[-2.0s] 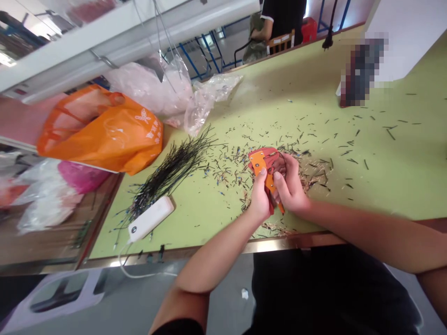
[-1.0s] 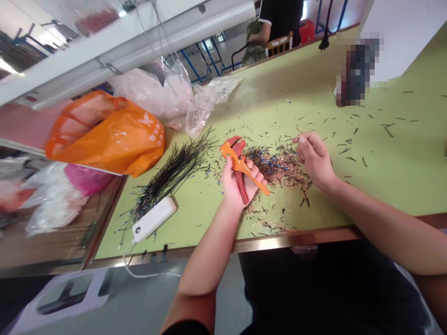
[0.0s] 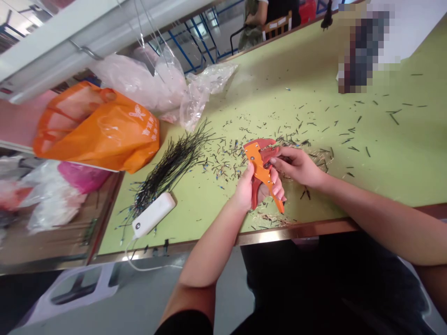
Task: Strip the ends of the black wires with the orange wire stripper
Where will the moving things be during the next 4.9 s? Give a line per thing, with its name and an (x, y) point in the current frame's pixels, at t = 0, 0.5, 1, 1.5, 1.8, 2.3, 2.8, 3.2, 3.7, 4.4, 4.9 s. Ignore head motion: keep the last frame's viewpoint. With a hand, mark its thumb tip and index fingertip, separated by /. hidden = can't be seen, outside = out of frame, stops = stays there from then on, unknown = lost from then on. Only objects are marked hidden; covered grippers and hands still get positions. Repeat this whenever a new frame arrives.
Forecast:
short black wire: (270, 160) (271, 159) (270, 157) (281, 139) (278, 146) (277, 147) (277, 147) (276, 147) (278, 147) (277, 147) (276, 140)
left hand: (249, 153)/(269, 182) (249, 152)/(267, 185) (250, 151)/(265, 183) (253, 151)/(267, 173) (261, 160)/(275, 178) (259, 157)/(274, 176) (259, 158)/(271, 177) (261, 158)/(269, 181) (259, 151)/(269, 181) (259, 155)/(276, 153) (247, 148)/(266, 176)
right hand: (269, 163)/(270, 166) (268, 163)/(269, 166) (269, 160)/(269, 166) (284, 140)/(284, 148) (279, 146)/(279, 152) (282, 148)/(282, 150) (283, 149)/(279, 149) (284, 148)/(278, 150) (284, 147)/(280, 150) (278, 165)/(279, 138) (283, 142)/(276, 146)

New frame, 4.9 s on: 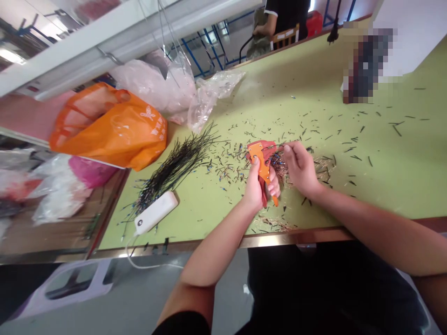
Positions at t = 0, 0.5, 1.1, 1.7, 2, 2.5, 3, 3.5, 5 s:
orange wire stripper: (263, 167) (227, 159) (263, 173) (262, 174) (261, 173) (263, 172) (258, 170) (261, 171) (263, 172)
short black wire: (280, 146) (277, 151) (274, 158) (272, 162) (271, 161) (274, 161) (274, 155) (274, 157) (274, 161)
left hand: (251, 152)/(268, 180) (212, 146)/(236, 165) (251, 155)/(271, 185) (251, 154)/(269, 187) (250, 154)/(268, 187) (252, 153)/(267, 188) (244, 152)/(263, 182) (244, 154)/(269, 182) (249, 153)/(272, 184)

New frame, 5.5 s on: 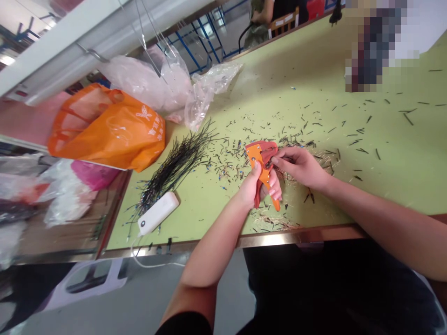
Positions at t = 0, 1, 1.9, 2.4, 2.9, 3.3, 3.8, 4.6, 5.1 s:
orange wire stripper: (263, 171) (257, 168) (267, 169) (267, 169) (266, 170) (266, 171) (234, 160) (265, 174) (268, 175)
short black wire: (273, 159) (282, 146) (282, 148) (283, 149) (281, 148) (283, 147) (322, 115) (280, 159) (278, 163)
left hand: (256, 154)/(268, 186) (245, 148)/(266, 180) (259, 160)/(276, 181) (263, 161)/(276, 183) (264, 156)/(271, 185) (252, 153)/(270, 186) (216, 147)/(238, 167) (251, 156)/(275, 187) (256, 158)/(278, 189)
right hand: (270, 162)/(272, 167) (282, 146)/(287, 154) (284, 145)/(292, 157) (285, 151)/(293, 159) (281, 144)/(291, 157) (285, 142)/(292, 156) (328, 109)/(327, 125) (279, 160)/(282, 167) (274, 167)/(273, 168)

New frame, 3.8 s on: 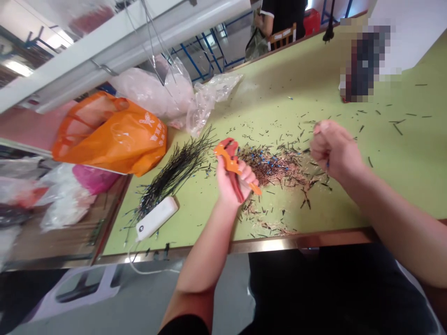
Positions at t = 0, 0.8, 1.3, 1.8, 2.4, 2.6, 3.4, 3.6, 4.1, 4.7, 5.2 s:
orange wire stripper: (232, 167) (262, 180) (265, 181) (265, 180) (266, 180) (266, 178) (247, 162) (258, 167) (262, 173) (265, 176) (258, 170)
short black wire: (315, 126) (276, 166) (274, 170) (275, 170) (276, 170) (277, 168) (284, 149) (283, 150) (280, 156) (278, 163) (286, 148)
left hand: (215, 153)/(236, 173) (249, 163)/(272, 193) (253, 165)/(274, 194) (254, 160)/(272, 195) (259, 161)/(270, 195) (260, 160)/(270, 194) (254, 167)/(253, 161) (251, 174)/(256, 153) (250, 168)/(265, 151) (257, 171)/(267, 157) (269, 177)/(272, 176)
right hand: (320, 120)/(320, 135) (275, 167)/(279, 173) (271, 173)/(270, 175) (268, 173)/(265, 174) (268, 173)/(263, 169) (269, 171)/(263, 167) (281, 151)/(285, 157) (280, 152)/(285, 157) (277, 158)/(281, 163) (278, 165)/(283, 171) (284, 151)/(290, 158)

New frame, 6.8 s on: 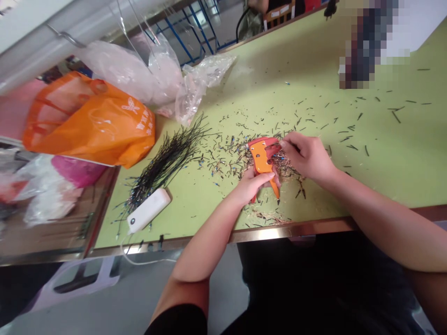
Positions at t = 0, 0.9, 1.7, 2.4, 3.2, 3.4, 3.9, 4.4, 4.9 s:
orange wire stripper: (263, 165) (264, 166) (264, 167) (264, 163) (238, 157) (238, 157) (258, 169) stops
short black wire: (278, 143) (280, 143) (279, 144) (278, 143) (286, 137) (283, 138) (271, 153) (268, 158) (267, 161)
left hand: (275, 175)/(274, 175) (276, 175)/(273, 182) (283, 172)/(272, 184) (281, 165)/(271, 180) (247, 155)/(253, 162) (250, 157)/(257, 165) (268, 172)/(274, 177) (273, 175)/(273, 178) (277, 175)/(271, 181)
right hand: (280, 143)/(290, 153) (289, 149)/(293, 156) (281, 143)/(287, 155) (279, 147)/(279, 156) (290, 133)/(289, 143) (285, 137)/(283, 147) (271, 153)/(273, 163) (265, 160)/(270, 167) (263, 163)/(266, 166)

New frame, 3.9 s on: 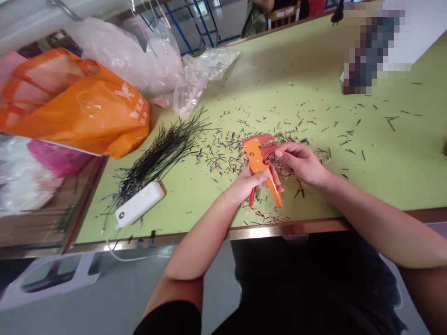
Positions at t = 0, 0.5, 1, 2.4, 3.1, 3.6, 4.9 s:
short black wire: (275, 152) (272, 156) (270, 160) (282, 139) (284, 140) (280, 142) (280, 144)
left hand: (271, 170)/(275, 176) (276, 173)/(275, 177) (279, 174)/(271, 180) (265, 169)/(266, 166) (273, 163)/(272, 163) (272, 164)/(270, 163) (277, 164)/(272, 172)
right hand: (276, 151)/(276, 161) (269, 158)/(273, 165) (266, 161)/(268, 165) (287, 134)/(285, 144) (286, 136)/(290, 149) (283, 145)/(278, 147) (288, 151)/(292, 158)

